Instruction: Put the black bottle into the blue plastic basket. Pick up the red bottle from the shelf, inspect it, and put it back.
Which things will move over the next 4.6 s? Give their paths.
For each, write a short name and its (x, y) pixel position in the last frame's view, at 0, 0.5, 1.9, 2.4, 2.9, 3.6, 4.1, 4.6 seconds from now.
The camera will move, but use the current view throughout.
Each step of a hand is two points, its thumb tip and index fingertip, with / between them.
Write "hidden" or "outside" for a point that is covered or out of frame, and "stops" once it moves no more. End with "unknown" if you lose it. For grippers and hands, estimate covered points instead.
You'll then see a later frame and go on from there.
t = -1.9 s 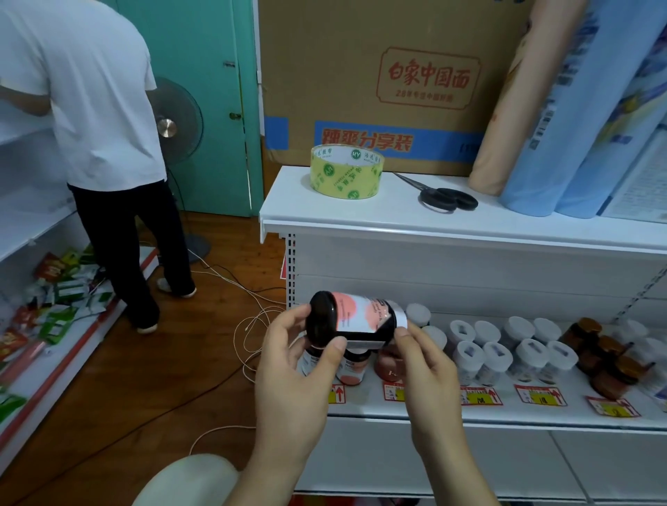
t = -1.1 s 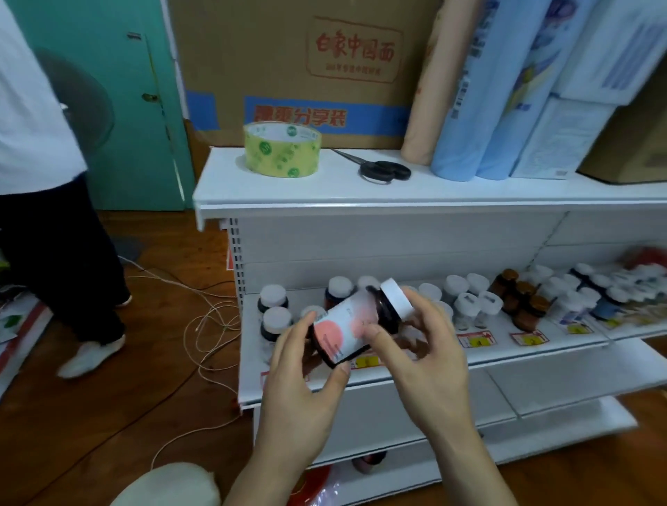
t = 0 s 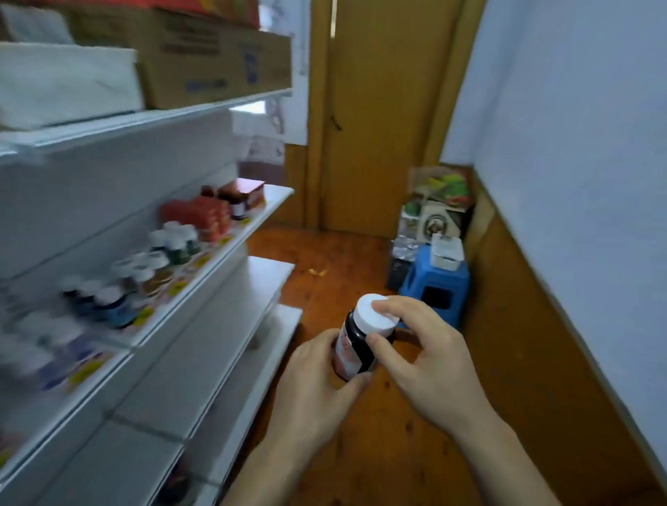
black bottle with pink and white label: (362, 336) (458, 246) (451, 218) (441, 238) (441, 238) (441, 238) hidden hidden
left hand: (376, 372)/(355, 331) (462, 263)/(454, 245) (448, 207)/(440, 203) (440, 225)/(433, 220) (439, 217)/(431, 213) (411, 152)/(397, 153) (377, 160)/(355, 164) (333, 211)/(306, 228)
right hand: (372, 337)/(373, 305) (462, 239)/(467, 226) (453, 219)/(453, 216) (444, 239)/(443, 236) (443, 227)/(443, 225) (414, 150)/(406, 146) (393, 149)/(362, 149) (345, 206)/(306, 195)

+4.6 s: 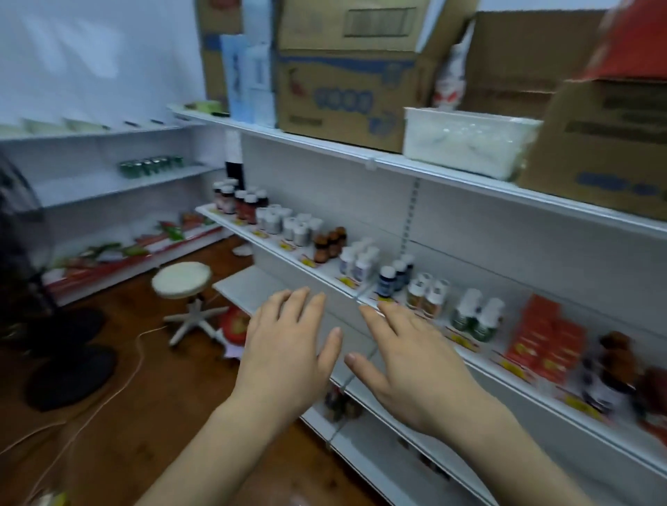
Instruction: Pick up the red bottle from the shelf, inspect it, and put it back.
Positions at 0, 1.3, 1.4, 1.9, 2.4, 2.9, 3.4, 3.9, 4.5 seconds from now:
red Fe bottle with white cap: (241, 206) (241, 206) (241, 206) (241, 206) (241, 205) (231, 183) (224, 178) (219, 172) (216, 170)
left hand: (338, 329)/(319, 300) (196, 188)/(195, 185) (201, 192)/(202, 189) (213, 212)/(221, 212) (218, 221)/(227, 220) (220, 191)/(226, 196) (206, 173)/(212, 178) (198, 166)/(204, 168) (196, 164)/(201, 162)
right hand: (345, 346)/(361, 292) (197, 184)/(210, 175) (203, 185)/(216, 177) (231, 198)/(238, 194) (235, 199)/(242, 198) (229, 175)/(234, 171) (224, 171)/(225, 165) (220, 167)/(222, 163) (215, 167)/(217, 161)

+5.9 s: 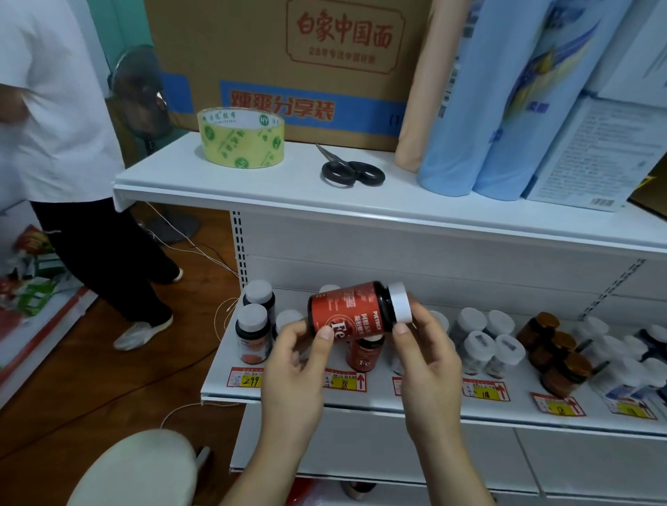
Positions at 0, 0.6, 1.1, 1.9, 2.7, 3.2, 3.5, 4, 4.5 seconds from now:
red Fe bottle with white cap: (357, 310) (359, 308) (356, 315) (356, 324) (347, 315) (325, 326) (322, 331) (326, 329) (337, 358)
left hand: (328, 328)/(323, 322) (326, 324)/(322, 312) (319, 325)/(317, 324) (321, 330)/(342, 336) (338, 332)/(317, 296) (322, 370)/(315, 355) (329, 394)/(326, 368) (325, 415)/(322, 402) (324, 398)/(325, 380)
right hand: (397, 325)/(401, 299) (398, 320)/(401, 301) (397, 320)/(397, 305) (368, 338)/(393, 307) (397, 328)/(386, 328) (349, 322)/(348, 296) (339, 330)/(331, 310) (341, 326)/(332, 312) (371, 335)/(373, 328)

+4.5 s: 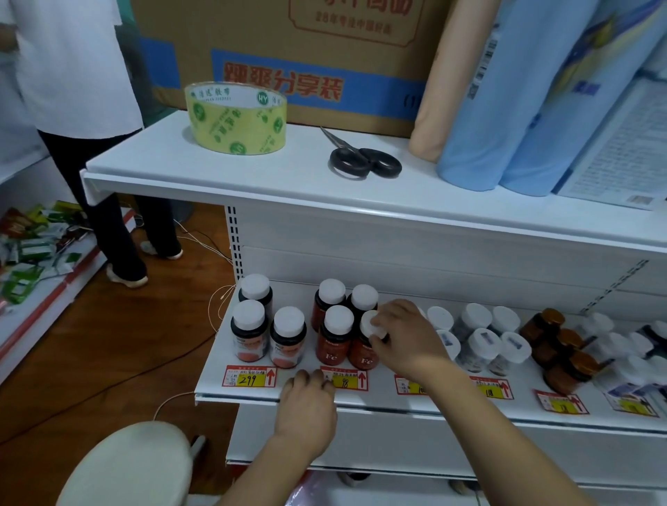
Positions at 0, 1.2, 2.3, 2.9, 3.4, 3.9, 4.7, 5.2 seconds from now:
red Fe bottle with white cap: (366, 340) (386, 339) (380, 340) (373, 340) (369, 339) (377, 328) (366, 326) (373, 335)
left hand: (325, 398)/(325, 378) (352, 360)/(339, 345) (334, 351)/(328, 334) (336, 353)/(325, 331) (328, 350)/(319, 323) (333, 344)/(327, 325) (325, 334)/(329, 338) (335, 334)/(352, 342)
right hand: (375, 333)/(376, 325) (416, 337)/(417, 312) (414, 341)/(421, 311) (411, 339)/(416, 312) (404, 335)/(407, 310) (417, 324)/(413, 309) (406, 329)/(409, 308) (381, 344)/(407, 312)

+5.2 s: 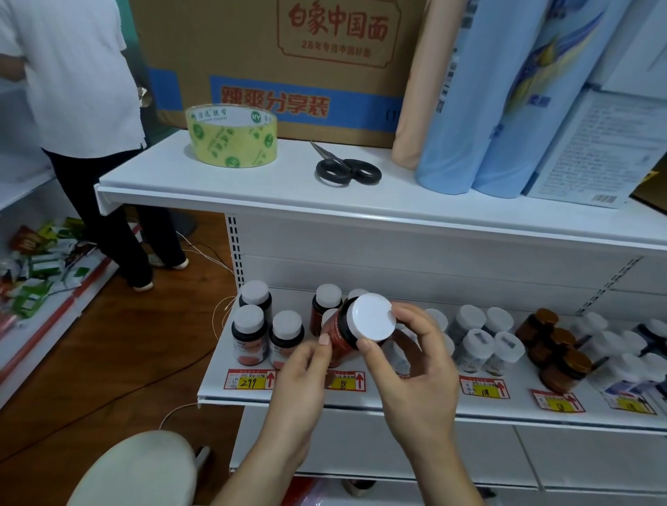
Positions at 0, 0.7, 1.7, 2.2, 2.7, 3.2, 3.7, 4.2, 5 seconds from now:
red Fe bottle with white cap: (356, 327) (368, 326) (388, 332) (363, 340) (363, 350) stops
red Fe bottle with white cap: (326, 304) (326, 304) (326, 304) (326, 304) (326, 304) (316, 297) (327, 262) (361, 301) (403, 332)
left hand: (327, 332)/(345, 341) (356, 345)/(326, 310) (348, 380)/(335, 352) (338, 393)/(332, 370) (323, 390)/(323, 388) (328, 391)/(324, 385) (325, 360)/(328, 361) (329, 335)/(329, 329) (344, 348)/(339, 333)
right hand: (368, 338)/(391, 308) (405, 341)/(391, 341) (396, 325)/(400, 308) (367, 332)/(365, 316) (361, 315)/(361, 297) (323, 298)/(324, 287) (345, 263)/(347, 250) (400, 295)/(397, 287) (418, 325)/(417, 303)

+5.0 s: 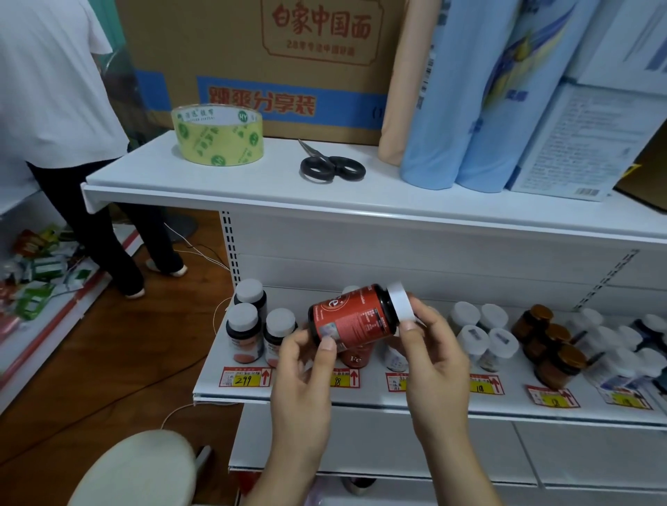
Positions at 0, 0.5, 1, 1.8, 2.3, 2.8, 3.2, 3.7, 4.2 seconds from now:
red Fe bottle with white cap: (360, 316) (358, 313) (351, 309) (336, 298) (344, 305) (341, 312) (342, 312) (346, 303) (353, 309)
left hand: (330, 342)/(327, 328) (323, 330)/(322, 318) (325, 324)/(317, 307) (299, 311)/(305, 311) (308, 318)/(308, 316) (308, 324)/(323, 326) (308, 332)/(332, 324) (318, 322)/(315, 306) (331, 329)/(316, 302)
right hand: (405, 320)/(404, 298) (398, 316)/(404, 296) (394, 308)/(397, 296) (385, 299)/(379, 280) (392, 301)/(384, 284) (371, 306)/(383, 285) (346, 312)/(378, 279) (390, 305)/(387, 292) (398, 319)/(380, 319)

